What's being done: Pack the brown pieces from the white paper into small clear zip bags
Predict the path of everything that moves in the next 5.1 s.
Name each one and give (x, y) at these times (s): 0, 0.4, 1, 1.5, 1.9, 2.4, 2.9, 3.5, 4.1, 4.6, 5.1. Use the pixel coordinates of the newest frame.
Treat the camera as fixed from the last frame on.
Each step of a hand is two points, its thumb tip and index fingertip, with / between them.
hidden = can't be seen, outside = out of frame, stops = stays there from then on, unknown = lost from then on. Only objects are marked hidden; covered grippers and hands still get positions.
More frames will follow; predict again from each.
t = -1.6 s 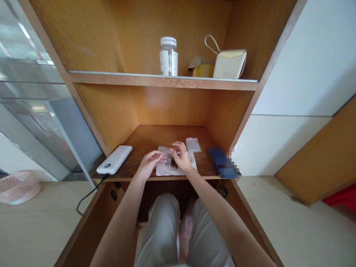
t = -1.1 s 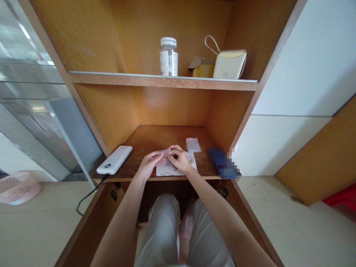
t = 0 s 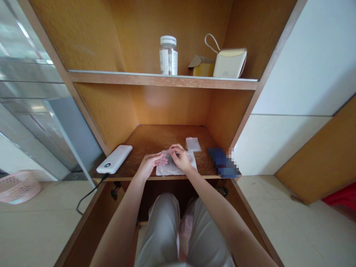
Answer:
small clear zip bag: (166, 158) (167, 158) (166, 159) (166, 160) (165, 162) (165, 162) (164, 162) (166, 159) (169, 151) (168, 147) (165, 143)
right hand: (171, 151)/(170, 154) (172, 151)/(170, 154) (169, 154)/(169, 156) (168, 156)/(167, 157) (166, 158)/(166, 159) (166, 158)/(165, 158) (166, 158)/(164, 158) (170, 153)/(168, 154) (177, 147)/(172, 146) (177, 147)/(177, 138) (173, 151)/(169, 145)

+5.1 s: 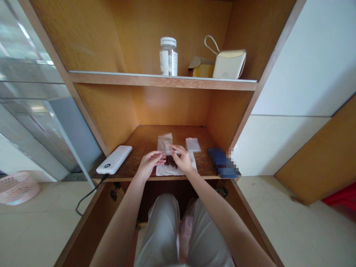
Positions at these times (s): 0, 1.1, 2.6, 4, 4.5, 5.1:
small clear zip bag: (165, 144) (192, 140) (191, 143) (191, 143) hidden hidden
right hand: (173, 151)/(169, 146) (196, 137)/(196, 135) (188, 148)/(192, 139) (189, 145)/(192, 144) stops

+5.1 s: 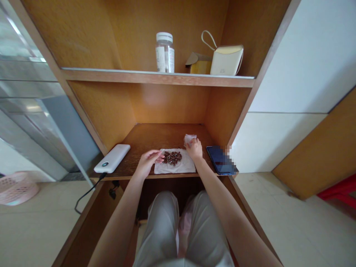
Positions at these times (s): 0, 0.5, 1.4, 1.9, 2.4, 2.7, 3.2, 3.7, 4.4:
small clear zip bag: (190, 139) (190, 139) (191, 138) (191, 132) (191, 131) (190, 131) (174, 141) (172, 143) (169, 144)
left hand: (161, 153)/(162, 153) (161, 153)/(162, 153) (162, 153)/(162, 153) (161, 153)/(162, 153) (161, 153)/(162, 153) (161, 152)/(162, 153) (157, 150)/(158, 150) (162, 142)/(164, 142) (168, 146)/(169, 147)
right hand: (188, 144)/(190, 143) (187, 144)/(189, 144) (191, 143)/(190, 143) (193, 138)/(191, 138) (193, 137)/(192, 137) (187, 137)/(187, 138) (174, 148)/(171, 148) (170, 152)/(166, 151) (174, 148)/(171, 145)

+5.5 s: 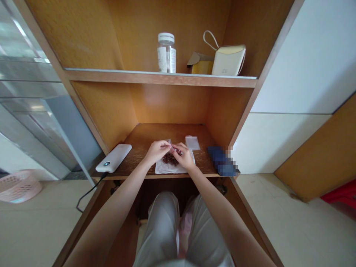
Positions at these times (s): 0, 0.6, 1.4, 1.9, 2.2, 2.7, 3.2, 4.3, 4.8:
small clear zip bag: (169, 145) (169, 146) (170, 147) (169, 147) (166, 146) (165, 149) (164, 150) (160, 153) (160, 153)
left hand: (171, 147)/(172, 148) (172, 148)/(173, 150) (170, 148)/(171, 149) (167, 142)/(166, 144) (162, 145)/(164, 138) (170, 155)/(171, 145) (169, 156)/(167, 144) (164, 156)/(163, 154) (164, 156)/(163, 154)
right hand: (172, 151)/(170, 146) (175, 149)/(173, 150) (176, 150)/(171, 149) (172, 151)/(171, 148) (169, 153)/(170, 148) (170, 153)/(168, 146) (172, 151)/(168, 149) (172, 153)/(173, 153) (171, 152)/(171, 153)

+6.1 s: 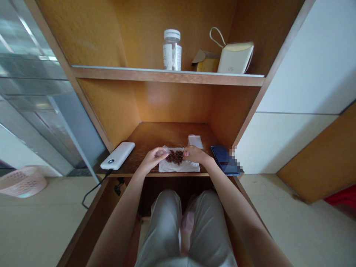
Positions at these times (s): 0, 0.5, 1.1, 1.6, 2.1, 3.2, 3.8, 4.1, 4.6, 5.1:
right hand: (186, 157)/(184, 159) (179, 152)/(179, 153) (173, 150)/(171, 152) (181, 159)/(181, 159) (180, 159)/(181, 159) (169, 148)/(168, 150) (179, 156)/(180, 155) (181, 156)/(180, 156) (174, 148)/(174, 148) (176, 148)/(175, 150)

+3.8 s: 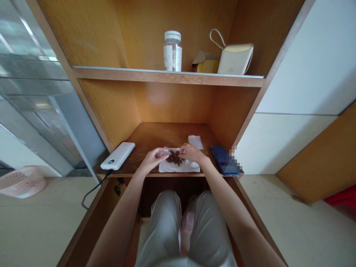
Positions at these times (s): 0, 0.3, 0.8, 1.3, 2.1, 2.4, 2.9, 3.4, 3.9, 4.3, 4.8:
small clear zip bag: (163, 152) (163, 152) (163, 152) (163, 152) (163, 152) (163, 152) (163, 152) (165, 151) (168, 150) stops
right hand: (180, 156)/(180, 155) (181, 156)/(180, 157) (175, 148)/(174, 149) (177, 149)/(175, 150) (181, 155)/(179, 155) (180, 154)/(179, 154) (168, 148)/(169, 150) (171, 148)/(171, 149) (178, 145)/(178, 145) (176, 147)/(177, 149) (178, 147)/(178, 149)

